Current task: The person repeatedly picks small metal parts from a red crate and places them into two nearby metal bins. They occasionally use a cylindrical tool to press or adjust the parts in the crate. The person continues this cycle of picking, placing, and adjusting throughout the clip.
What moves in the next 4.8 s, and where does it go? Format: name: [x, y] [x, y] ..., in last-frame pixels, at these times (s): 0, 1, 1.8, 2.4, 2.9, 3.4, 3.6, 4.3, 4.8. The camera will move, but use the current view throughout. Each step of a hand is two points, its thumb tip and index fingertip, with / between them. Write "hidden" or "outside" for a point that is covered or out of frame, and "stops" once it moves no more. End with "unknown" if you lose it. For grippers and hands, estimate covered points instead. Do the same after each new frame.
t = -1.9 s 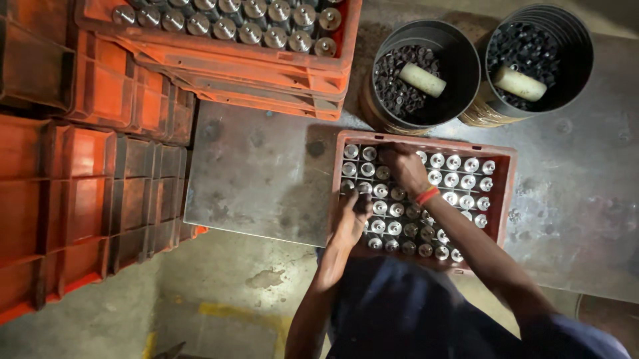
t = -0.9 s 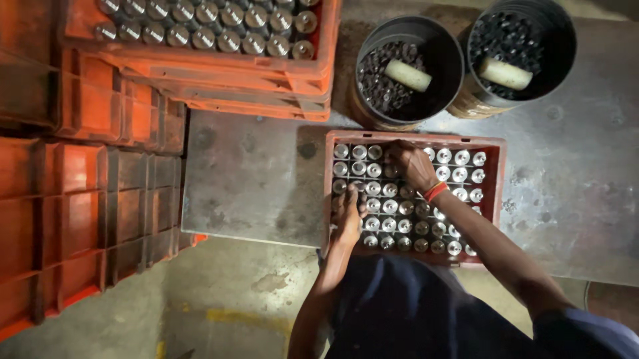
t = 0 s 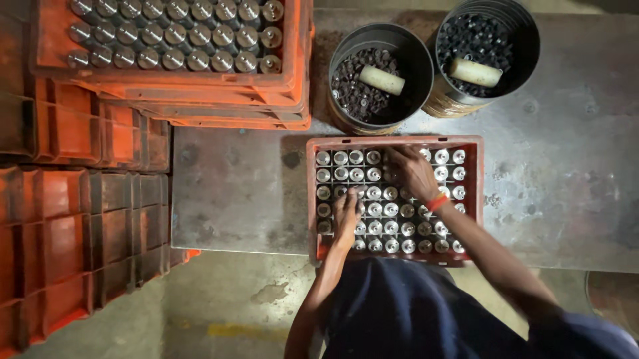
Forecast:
handful of small black parts: [354, 206] [345, 219] [349, 208] [374, 206] [374, 210] [381, 207] [375, 207] [382, 205] [372, 208]
left hand: [356, 190]/[363, 191] [346, 203]/[342, 199] [351, 193]/[351, 193] [371, 195]/[386, 192] [366, 193]/[373, 198] [383, 188]/[388, 195] [376, 190]/[382, 191] [386, 184]/[387, 190] [368, 190]/[375, 195]
right hand: [390, 169]/[388, 153] [470, 55]/[473, 50] [493, 25]/[488, 34] [372, 206]/[373, 201] [423, 164]/[415, 151] [412, 185]/[411, 177] [437, 169]/[434, 154] [423, 185]/[423, 173] [451, 165]/[450, 152]

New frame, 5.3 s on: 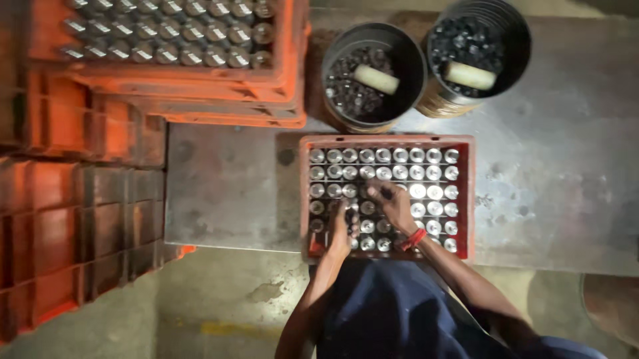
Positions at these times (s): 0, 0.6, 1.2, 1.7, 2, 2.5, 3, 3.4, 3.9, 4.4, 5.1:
handful of small black parts: [350, 218] [339, 216] [336, 226] [336, 229] [337, 230] [336, 236] [351, 238] [335, 252] [357, 251] [344, 250] [348, 243]
left hand: [347, 198]/[355, 202] [335, 202]/[337, 188] [331, 210]/[331, 205] [329, 216]/[338, 218] [334, 213]/[339, 207] [324, 220]/[333, 223] [354, 234]/[349, 222] [331, 240]/[331, 236] [356, 241]/[357, 233] [343, 232]/[351, 226] [349, 226]/[353, 225]
right hand: [368, 192]/[366, 184] [354, 189]/[352, 179] [357, 192]/[351, 185] [358, 204]/[356, 197] [354, 200]/[354, 192] [365, 229]/[350, 220] [357, 234]/[352, 234] [361, 252]/[352, 241] [366, 245]/[362, 237] [365, 243]/[368, 236] [368, 221]/[368, 215]

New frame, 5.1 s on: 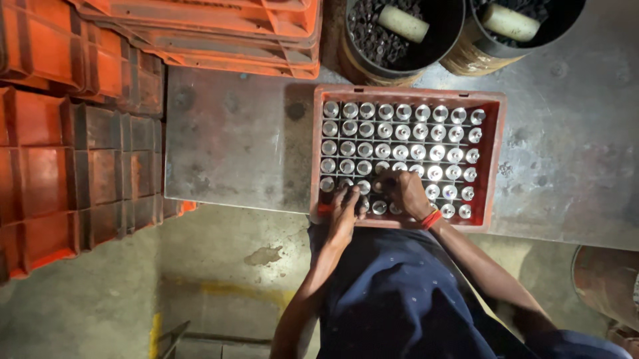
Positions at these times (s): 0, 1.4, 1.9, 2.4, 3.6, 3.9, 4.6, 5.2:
cream plastic cylinder: [511, 23] outside [524, 5] [523, 16] stops
handful of small black parts: [356, 205] [332, 205] [337, 210] [381, 182] [358, 184] [373, 183] [363, 183] [362, 183]
left hand: [359, 189]/[363, 187] [329, 189]/[331, 188] [333, 192]/[332, 194] [369, 165]/[385, 162] [360, 167]/[363, 155] [377, 172]/[372, 156] [366, 168]/[368, 160] [359, 161]/[366, 164]
right hand: [379, 184]/[379, 178] [472, 11]/[475, 3] [486, 15]/[495, 9] [412, 121]/[407, 121] [382, 155]/[382, 144] [378, 172]/[371, 173] [382, 151]/[382, 136] [405, 132]/[392, 123]

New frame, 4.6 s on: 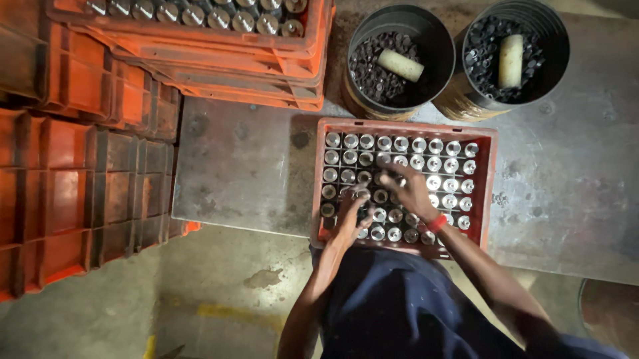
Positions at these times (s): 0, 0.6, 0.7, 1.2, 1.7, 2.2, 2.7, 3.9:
handful of small black parts: [362, 210] [362, 210] [360, 209] [365, 214] [373, 212] [361, 221] [371, 228] [380, 234]
left hand: [366, 196]/[368, 188] [360, 189]/[366, 191] [359, 189]/[367, 191] [363, 196]/[374, 197] [379, 203]/[383, 194] [356, 200]/[364, 208] [367, 207]/[376, 214] [383, 226]/[387, 218]
right hand: [381, 180]/[381, 165] [403, 163]/[391, 153] [403, 163]/[390, 150] [399, 189]/[398, 180] [390, 206]/[389, 193] [400, 207]/[392, 194] [403, 215]/[402, 211] [395, 229]/[393, 220]

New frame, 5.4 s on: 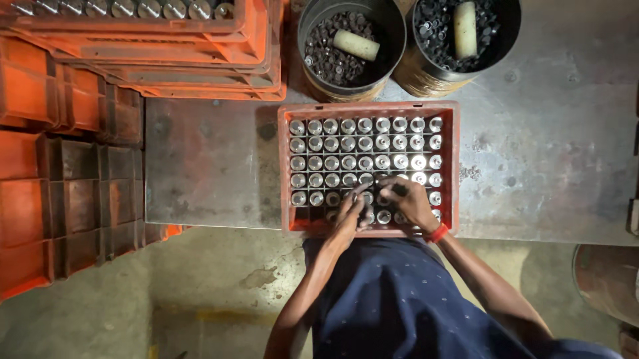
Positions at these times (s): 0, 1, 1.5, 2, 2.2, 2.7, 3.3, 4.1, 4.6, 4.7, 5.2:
cream plastic cylinder: [464, 30] [464, 30] [464, 30] [464, 30] [462, 18] [462, 13] [464, 31] stops
handful of small black parts: [362, 210] [356, 204] [345, 204] [345, 229] [350, 236] [357, 219] [371, 196] [351, 200] [368, 194] [363, 191] [364, 192]
left hand: [362, 198]/[370, 193] [355, 183]/[360, 181] [343, 186]/[347, 186] [334, 211]/[338, 208] [338, 220]/[341, 217] [348, 199]/[352, 196] [372, 180]/[393, 177] [344, 182]/[352, 178] [368, 173]/[375, 174] [358, 173]/[370, 176] [357, 174]/[363, 180]
right hand: [379, 197]/[377, 187] [380, 173]/[380, 167] [395, 129]/[392, 123] [423, 48]/[426, 47] [422, 41]/[427, 37] [445, 14]/[446, 21] [364, 191]/[370, 179] [386, 146]/[373, 138] [392, 170]/[387, 163] [406, 154]/[400, 145] [400, 150]/[389, 139]

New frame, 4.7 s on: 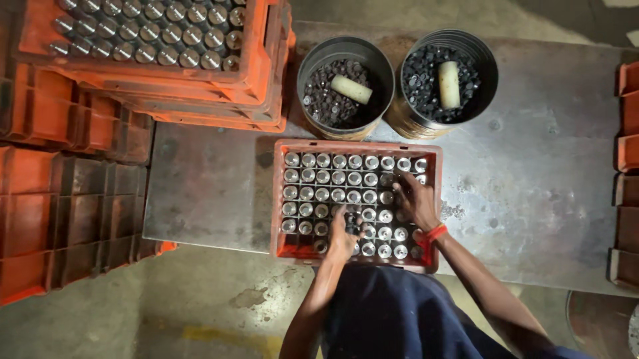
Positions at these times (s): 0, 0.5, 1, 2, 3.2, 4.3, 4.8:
handful of small black parts: [352, 222] [353, 224] [370, 228] [361, 232] [353, 248] [381, 255] [370, 251]
left hand: [349, 204]/[360, 209] [348, 206]/[354, 212] [374, 215]/[374, 210] [358, 218]/[364, 218] [356, 233]/[365, 232] [383, 239]/[387, 239] [375, 238]/[384, 237]
right hand: [395, 191]/[390, 182] [389, 187]/[379, 175] [378, 218]/[373, 213] [394, 220]/[389, 208] [389, 246]/[384, 231] [400, 243]/[399, 236] [398, 245]/[400, 225]

